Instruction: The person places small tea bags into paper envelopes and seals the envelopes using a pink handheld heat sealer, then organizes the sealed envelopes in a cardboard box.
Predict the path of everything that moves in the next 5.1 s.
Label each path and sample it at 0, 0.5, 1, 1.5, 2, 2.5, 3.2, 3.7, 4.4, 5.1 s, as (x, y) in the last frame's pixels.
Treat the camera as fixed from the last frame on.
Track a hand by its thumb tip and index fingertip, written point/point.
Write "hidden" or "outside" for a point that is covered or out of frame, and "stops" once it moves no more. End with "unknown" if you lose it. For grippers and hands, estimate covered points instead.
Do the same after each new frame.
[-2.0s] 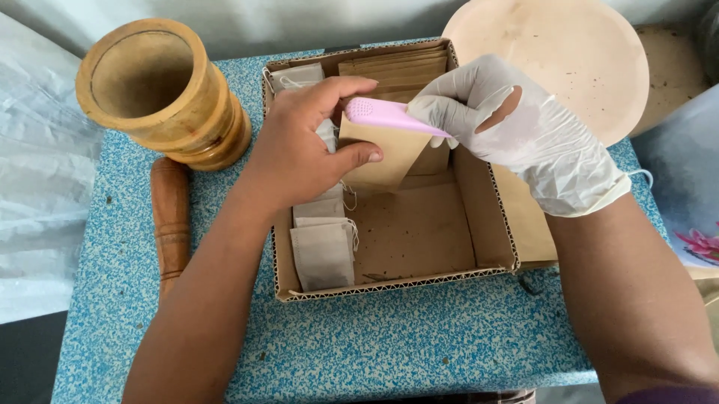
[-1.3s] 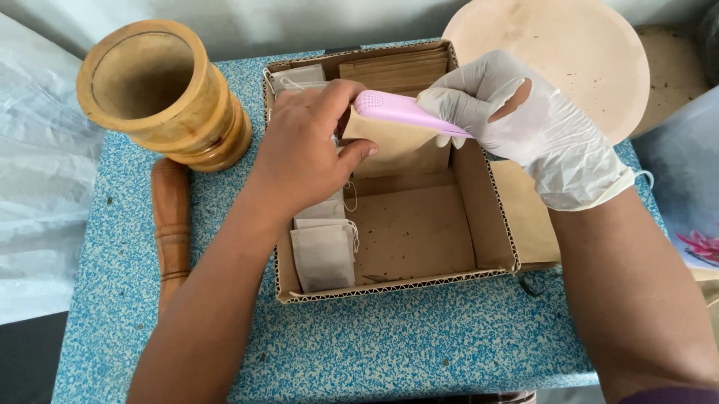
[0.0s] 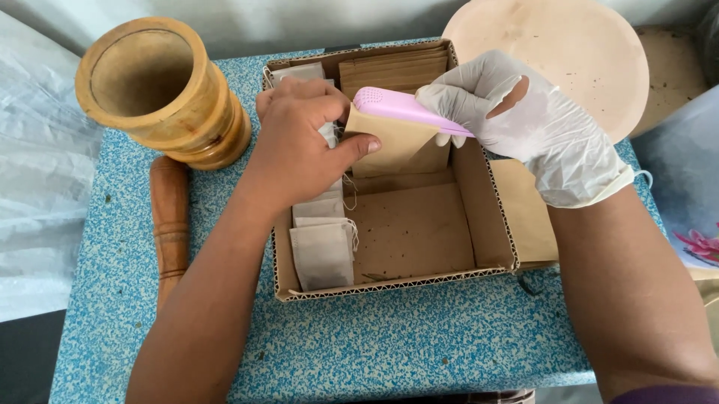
pink handheld heat sealer: (411, 111) (410, 112) (410, 112) (409, 114) (406, 120) (410, 104) (434, 40) (424, 48) (415, 90) (615, 127)
brown paper envelope: (390, 141) (390, 142) (390, 141) (392, 146) (396, 152) (393, 141) (410, 152) (407, 151) (404, 158) (404, 158)
left hand: (377, 145)/(346, 139) (375, 142)/(341, 143) (375, 143)/(338, 142) (374, 143)/(346, 141) (382, 136)/(358, 124) (370, 143)/(359, 108) (373, 162)/(382, 118) (367, 156)/(375, 136) (386, 127)/(344, 38) (548, 158)/(584, 49)
right hand: (424, 92)/(432, 132) (425, 95)/(439, 137) (423, 93)/(436, 138) (423, 104)/(427, 134) (421, 107)/(419, 131) (433, 95)/(439, 127) (464, 36)/(455, 75) (454, 47)/(442, 70) (412, 113)/(409, 78) (585, 163)/(632, 159)

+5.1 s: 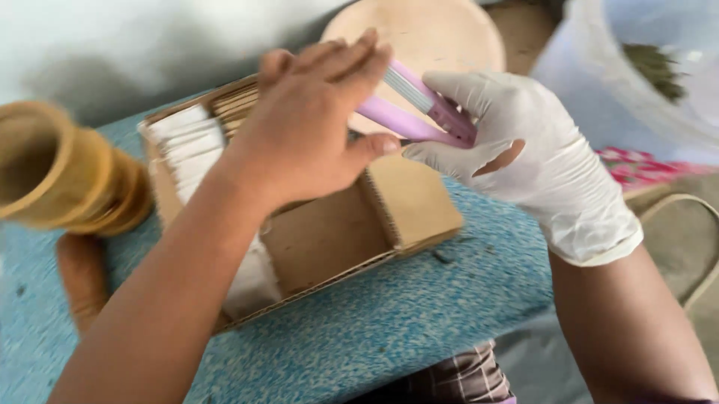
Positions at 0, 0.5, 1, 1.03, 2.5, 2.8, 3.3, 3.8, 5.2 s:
pink handheld heat sealer: (418, 108) (533, 171) (526, 171) (519, 170) (345, 194) stops
brown paper envelope: (293, 173) (293, 173) hidden hidden (260, 181) (243, 186) (247, 183) (234, 190) hidden
stack of brown paper envelopes: (239, 107) (239, 107) (239, 107) (239, 107) (247, 126) (235, 127) (239, 126) (235, 126) (252, 119)
left hand: (393, 144)/(387, 46) (460, 190)/(484, 147) (431, 171)/(441, 122) (413, 166)/(423, 118) (231, 184)/(222, 153) (221, 176)/(201, 152) (241, 191)/(234, 162) (221, 189)/(212, 167) (201, 220)/(223, 226)
right hand: (415, 142)/(447, 130) (490, 203)/(525, 193) (477, 186)/(482, 143) (459, 183)/(468, 144) (312, 189)/(268, 86) (293, 186)/(272, 122) (308, 181)/(255, 84) (285, 190)/(255, 127) (280, 192)/(277, 197)

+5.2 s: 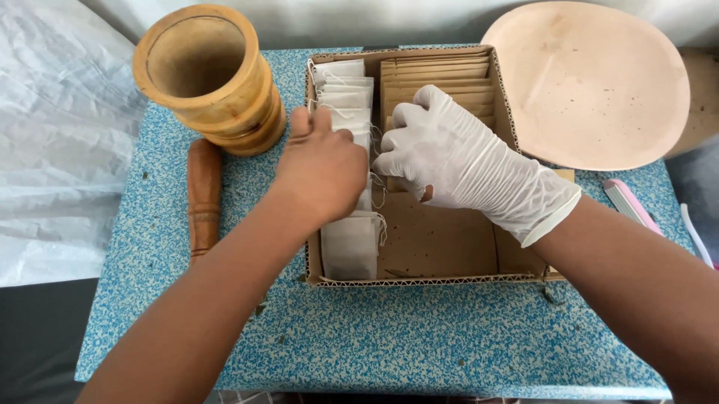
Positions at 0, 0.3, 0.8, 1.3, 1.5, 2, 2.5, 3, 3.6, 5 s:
white tea bag: (349, 248) (349, 248) (349, 236) (362, 182) (359, 184) (361, 169) (370, 170) (370, 171) (355, 171) hidden
row of white tea bags: (348, 126) (348, 126) (344, 126) (355, 118) (353, 119) (359, 116) (358, 112) (359, 113) (353, 115) (359, 86)
left hand: (329, 171)/(340, 183) (323, 173)/(343, 192) (340, 247)/(344, 177) (335, 123)/(332, 123) (331, 125)/(330, 136) (319, 137)/(333, 123) (337, 135)/(344, 126) (335, 131)/(342, 119) (361, 170)/(352, 122) (397, 168)/(390, 140)
right hand: (411, 171)/(408, 175) (377, 223)/(373, 200) (354, 225)/(382, 213) (375, 188)/(387, 171) (376, 177)/(390, 167) (376, 224)/(375, 202) (379, 214)/(385, 213) (378, 219)/(392, 213) (417, 159)/(395, 166) (456, 158)/(444, 169)

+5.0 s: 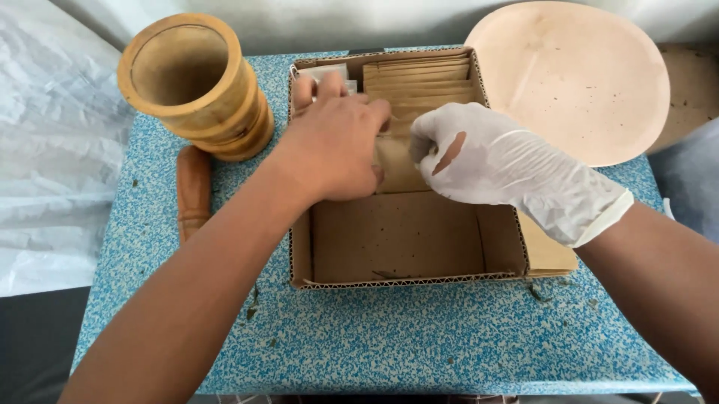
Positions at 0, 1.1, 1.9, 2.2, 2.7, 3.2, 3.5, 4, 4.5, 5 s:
white tea bag: hidden (336, 175) (329, 176) (332, 175) (335, 167) (403, 172) (424, 171) (415, 162) stops
row of white tea bags: (331, 90) (330, 105) stops
left hand: (376, 170)/(369, 142) (328, 171)/(327, 148) (307, 158)/(319, 142) (304, 159)/(308, 130) (308, 134)/(319, 143) (394, 162)/(393, 141) (404, 160)/(409, 141) (395, 159)/(392, 128) (432, 200)/(419, 109) (541, 198)/(541, 126)
right hand: (432, 158)/(423, 169) (404, 145)/(369, 160) (364, 153)/(350, 145) (362, 143)/(349, 136) (390, 126)/(352, 123) (432, 151)/(398, 137) (446, 158)/(418, 139) (447, 155)/(437, 130) (441, 168)/(432, 127) (595, 170)/(602, 130)

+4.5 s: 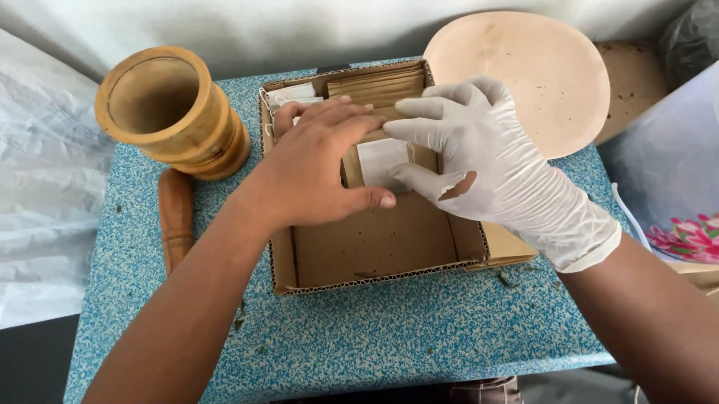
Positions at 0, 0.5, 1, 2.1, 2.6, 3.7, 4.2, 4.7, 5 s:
pink handheld heat sealer: (562, 178) (562, 178) (571, 215) (603, 114) (399, 97) (401, 89) (399, 90) (399, 94) (394, 105)
white tea bag: (383, 165) (383, 165) (383, 165) (383, 165) (383, 165) (392, 166) (388, 168) (372, 161) (370, 149)
left hand: (396, 202)/(379, 120) (491, 193)/(488, 128) (559, 239)/(562, 194) (513, 143)/(528, 77) (368, 178)/(348, 137) (378, 169)/(367, 145) (370, 164)/(360, 144) (348, 151)/(344, 125) (349, 143)/(332, 114)
right hand: (403, 172)/(391, 136) (534, 164)/(539, 128) (570, 247)/(590, 200) (600, 147)/(641, 141) (409, 125)/(400, 97) (408, 116)/(415, 68) (403, 119)/(411, 70) (405, 123)/(417, 71) (401, 126)/(409, 78)

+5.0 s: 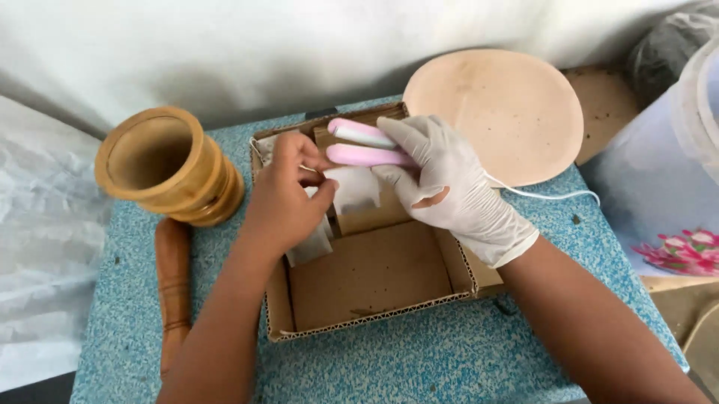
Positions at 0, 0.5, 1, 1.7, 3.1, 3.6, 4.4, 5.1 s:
pink handheld heat sealer: (374, 145) (369, 147) (365, 154) (361, 160) (361, 164) stops
left hand: (333, 184)/(315, 159) (312, 171)/(295, 165) (319, 171)/(299, 165) (331, 176)/(304, 153) (333, 179)/(307, 159) (343, 177)/(334, 157) (344, 178)/(332, 161) (344, 178)/(333, 164)
right hand: (381, 166)/(383, 122) (377, 167)/(378, 120) (376, 170)/(370, 127) (371, 172)/(368, 139) (368, 172)/(365, 142) (370, 173)/(365, 143) (350, 193)/(353, 110) (349, 195)/(352, 112)

